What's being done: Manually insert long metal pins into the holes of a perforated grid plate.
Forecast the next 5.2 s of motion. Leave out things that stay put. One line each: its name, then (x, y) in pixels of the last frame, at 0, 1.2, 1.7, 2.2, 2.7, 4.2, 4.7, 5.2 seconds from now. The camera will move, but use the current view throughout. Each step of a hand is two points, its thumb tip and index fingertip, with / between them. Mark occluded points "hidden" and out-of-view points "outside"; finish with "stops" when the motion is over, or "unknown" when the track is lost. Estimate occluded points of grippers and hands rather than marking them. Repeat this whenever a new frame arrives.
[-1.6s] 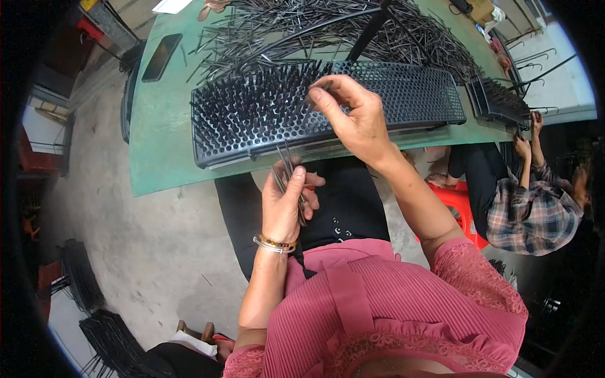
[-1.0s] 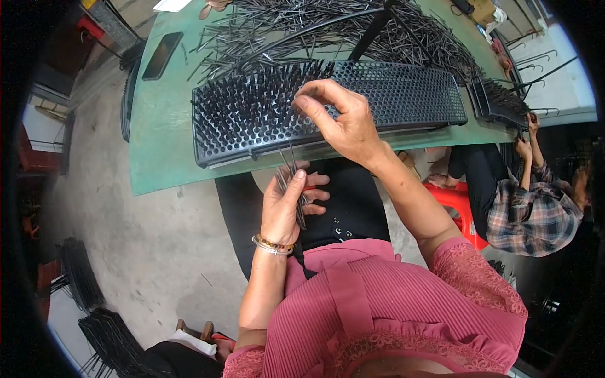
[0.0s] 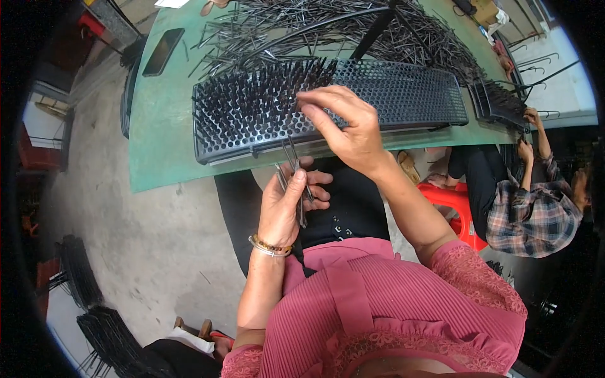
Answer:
small bunch of metal pins: (296, 187) (304, 192) (306, 193) (319, 191) (314, 198) stops
left hand: (300, 171)/(310, 163) (310, 185)/(316, 164) (312, 183)/(318, 165) (325, 180)/(333, 166) (319, 170)/(327, 164) stops
right hand: (309, 110)/(304, 95) (302, 108)/(303, 93) (301, 118)/(294, 104) (318, 161)/(313, 164) (358, 73)/(351, 67) (339, 75)/(335, 65) (333, 77)/(329, 68) (335, 80)/(331, 70)

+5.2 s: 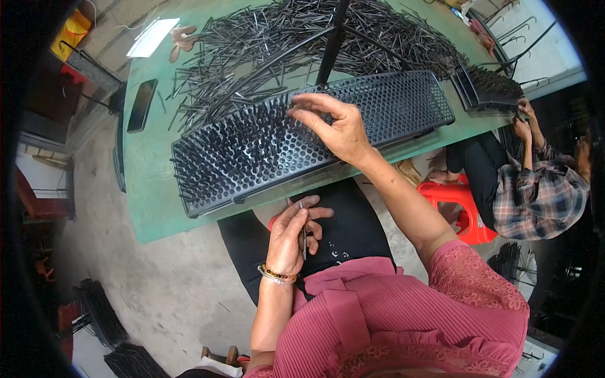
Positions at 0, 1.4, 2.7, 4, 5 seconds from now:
left hand: (303, 209)/(315, 199) (299, 200)/(291, 184) (177, 160)/(168, 132) (200, 99)/(181, 88) (195, 54)/(206, 54)
right hand: (300, 115)/(295, 105) (354, 97)/(346, 96) (265, 73)/(270, 67) (214, 66)/(217, 58) (208, 81)/(210, 69)

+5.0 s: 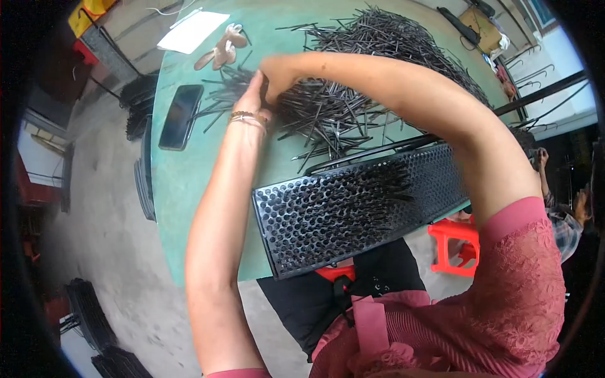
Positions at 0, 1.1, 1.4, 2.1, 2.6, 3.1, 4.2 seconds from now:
large bundle of metal pins: (242, 93) (248, 80) (239, 79) (248, 83) (303, 159) (385, 289) (378, 288)
left hand: (258, 68)/(268, 70) (268, 80)/(257, 75) (259, 70)/(248, 74) (271, 82)/(264, 81) (301, 121)/(317, 120) (394, 291)/(396, 276) (396, 294)/(387, 259)
right hand: (273, 105)/(273, 90) (387, 225)/(382, 209) (388, 225)/(385, 214) (391, 234)/(389, 223) (408, 242)/(402, 229) (414, 262)/(379, 262) (415, 254)/(413, 251)

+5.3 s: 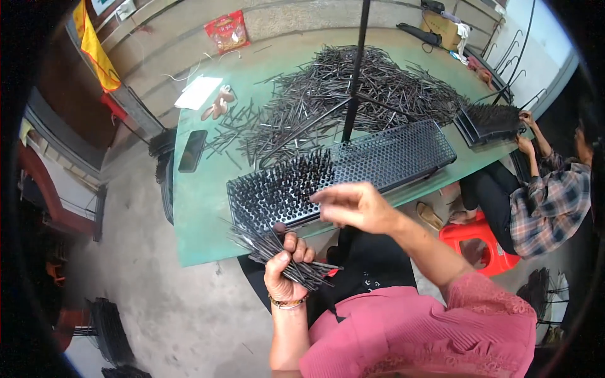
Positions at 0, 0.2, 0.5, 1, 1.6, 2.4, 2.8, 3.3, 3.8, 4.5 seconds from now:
large bundle of metal pins: (284, 258) (314, 248) (321, 247) (326, 251) (328, 244) (341, 235) (342, 238) (342, 237) (345, 234) (329, 238)
left hand: (286, 258)/(281, 223) (321, 250)/(325, 225) (332, 247)/(330, 227) (339, 245)/(337, 238) (340, 237)/(339, 232) (354, 233)/(349, 214) (356, 237)/(349, 215) (353, 235)/(351, 215) (356, 237)/(354, 215) (345, 242)/(335, 222)
right hand: (325, 214)/(311, 200) (340, 227)/(324, 216) (344, 201)/(338, 201) (345, 189)/(341, 195) (354, 180)/(349, 181) (342, 131)/(340, 126) (342, 136)/(339, 130) (341, 136)/(338, 131) (335, 141)/(331, 134) (334, 141)/(331, 133)

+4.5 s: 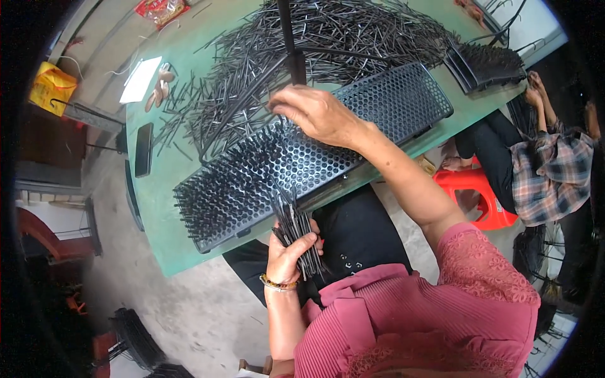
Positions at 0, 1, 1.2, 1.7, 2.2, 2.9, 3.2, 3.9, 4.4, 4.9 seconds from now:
black perforated grid plate: (312, 153) (312, 153) (312, 153) (310, 146) (295, 157) (295, 152) stops
large bundle of metal pins: (297, 232) (298, 231) (299, 230) (293, 231) (283, 238) (338, 220) (336, 216) (325, 200) (324, 205) (330, 209)
left hand: (316, 237)/(303, 209) (314, 235)/(300, 213) (313, 232)/(301, 213) (304, 234)/(298, 217) (295, 238)/(291, 227) (362, 226)/(347, 193) (357, 222)/(344, 190) (332, 184)/(328, 173) (339, 194)/(331, 182) (352, 210)/(341, 189)
right hand: (280, 113)/(275, 102) (279, 118)/(277, 106) (286, 121)/(286, 109) (439, 94)/(446, 92) (407, 94)/(416, 87) (319, 170)/(316, 181) (317, 168)/(316, 173) (262, 109)/(257, 91) (263, 132)/(257, 124) (290, 162)/(286, 172)

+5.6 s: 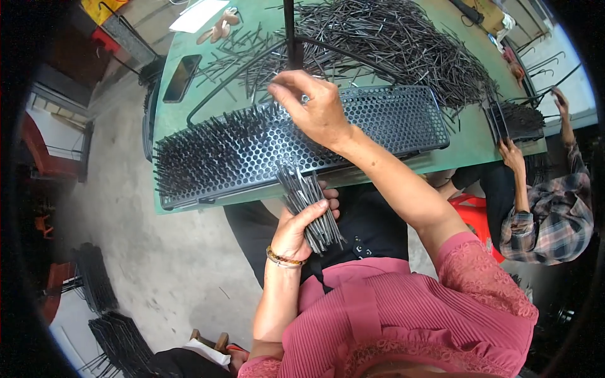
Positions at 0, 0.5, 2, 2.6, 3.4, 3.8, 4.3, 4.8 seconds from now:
large bundle of metal pins: (310, 208) (307, 208) (309, 203) (308, 204) (308, 203) (309, 200) (300, 198) (307, 198)
left hand: (324, 203)/(323, 186) (323, 208)/(322, 192) (324, 200)/(326, 186) (320, 198)/(324, 185) (320, 198)/(325, 185) (322, 193)/(325, 183) (310, 185)/(309, 172) (308, 181)/(314, 176)
right hand: (273, 91)/(276, 82) (262, 111)/(264, 102) (282, 85)/(283, 74) (286, 87)/(288, 75) (276, 99)/(269, 87) (281, 96)/(274, 81) (302, 177)/(305, 174) (320, 91)/(316, 75)

